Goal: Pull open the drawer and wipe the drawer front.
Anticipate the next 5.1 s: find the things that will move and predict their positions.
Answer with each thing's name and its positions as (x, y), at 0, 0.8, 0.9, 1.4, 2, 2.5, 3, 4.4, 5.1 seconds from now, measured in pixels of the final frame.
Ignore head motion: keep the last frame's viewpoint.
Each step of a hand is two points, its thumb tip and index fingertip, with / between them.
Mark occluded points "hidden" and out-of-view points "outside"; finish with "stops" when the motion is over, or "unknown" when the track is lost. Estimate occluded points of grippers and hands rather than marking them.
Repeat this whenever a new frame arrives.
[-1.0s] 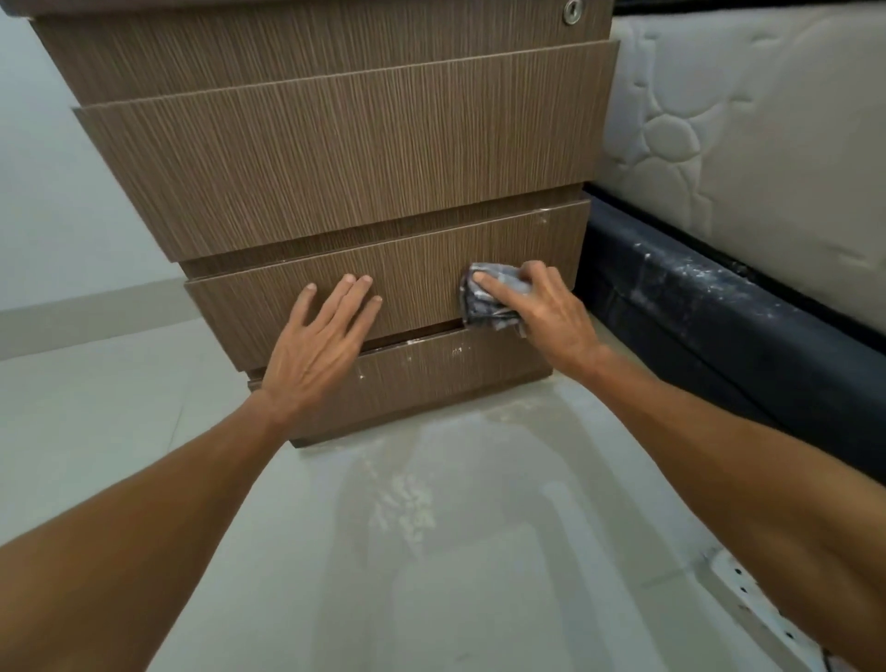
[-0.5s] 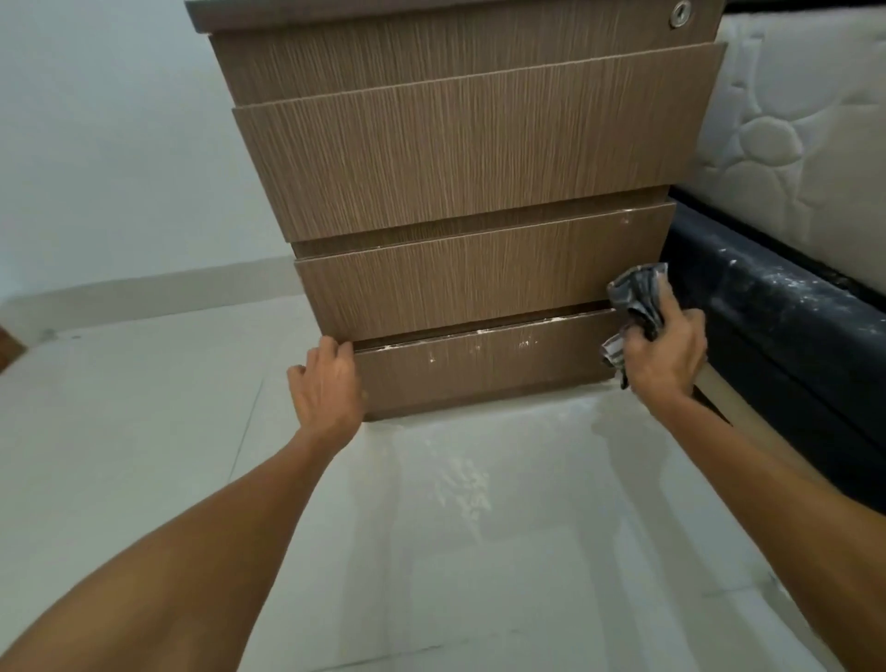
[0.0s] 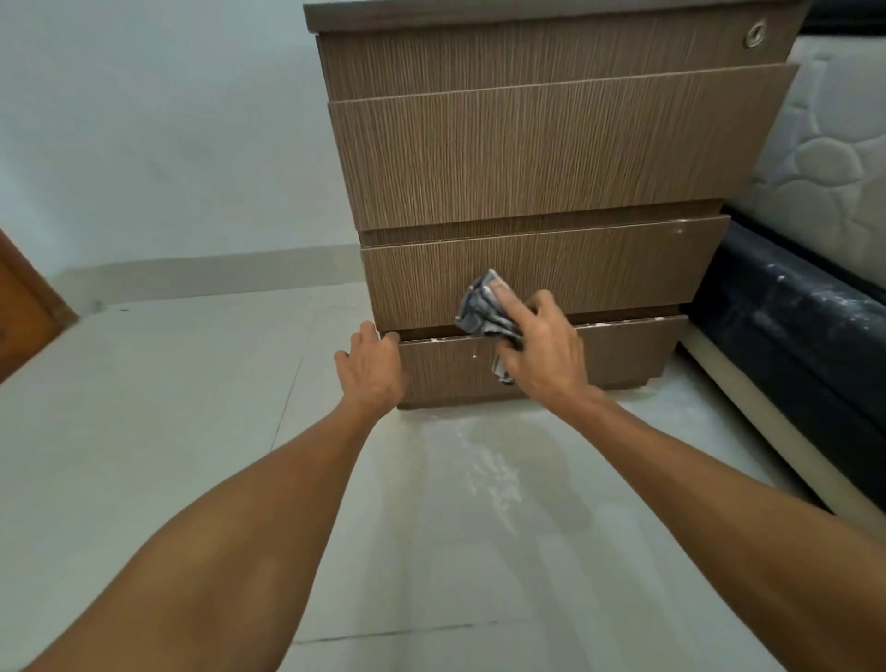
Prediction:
gray plaid rag: (486, 316) (494, 345) (530, 341) (676, 324) (695, 384) (655, 360) (550, 344) (600, 370) (546, 399)
left hand: (389, 362)/(393, 345) (444, 356)/(444, 343) (467, 351)/(464, 343) (475, 347)/(472, 345) (430, 350)/(426, 349) (413, 342)/(395, 339) (391, 339)/(377, 332) (409, 367)/(413, 341) (404, 366)/(411, 339)
right hand: (499, 342)/(502, 282) (516, 372)/(508, 329) (551, 368)/(546, 327) (689, 355)/(701, 322) (693, 375)/(713, 370) (647, 361)/(671, 342) (539, 357)/(567, 336) (591, 376)/(620, 354) (545, 395)/(551, 388)

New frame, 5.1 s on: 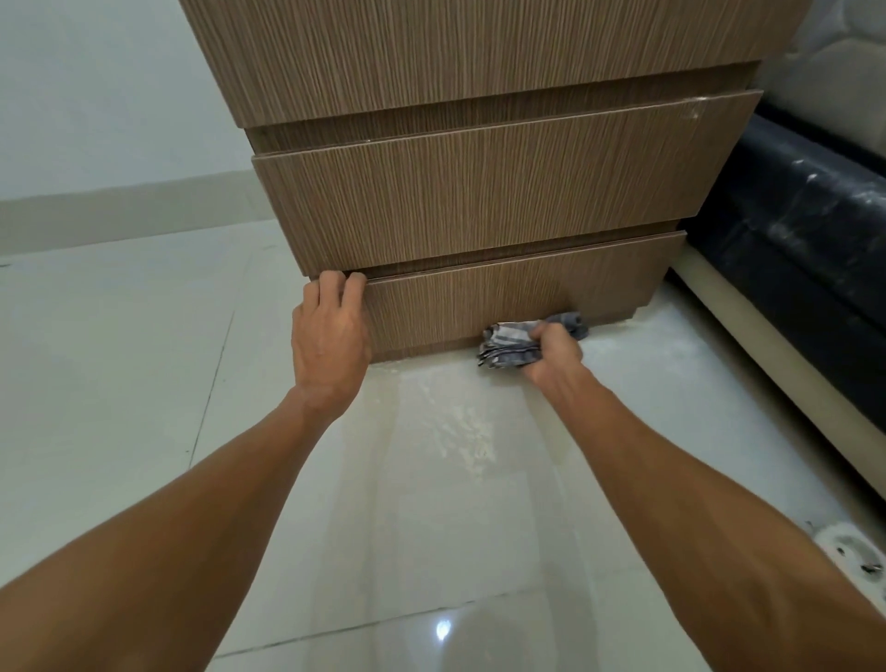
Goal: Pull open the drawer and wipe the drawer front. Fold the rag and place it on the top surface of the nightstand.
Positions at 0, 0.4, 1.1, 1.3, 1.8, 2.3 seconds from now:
gray plaid rag: (522, 342) (419, 360) (299, 375) (87, 197) hidden outside
left hand: (346, 318)/(352, 284) (341, 326)/(354, 284) (192, 329)/(233, 327) outside/(40, 190) unknown
right hand: (520, 338)/(527, 329) (416, 360)/(427, 345) (287, 375)/(301, 356) (55, 191)/(134, 214) unknown

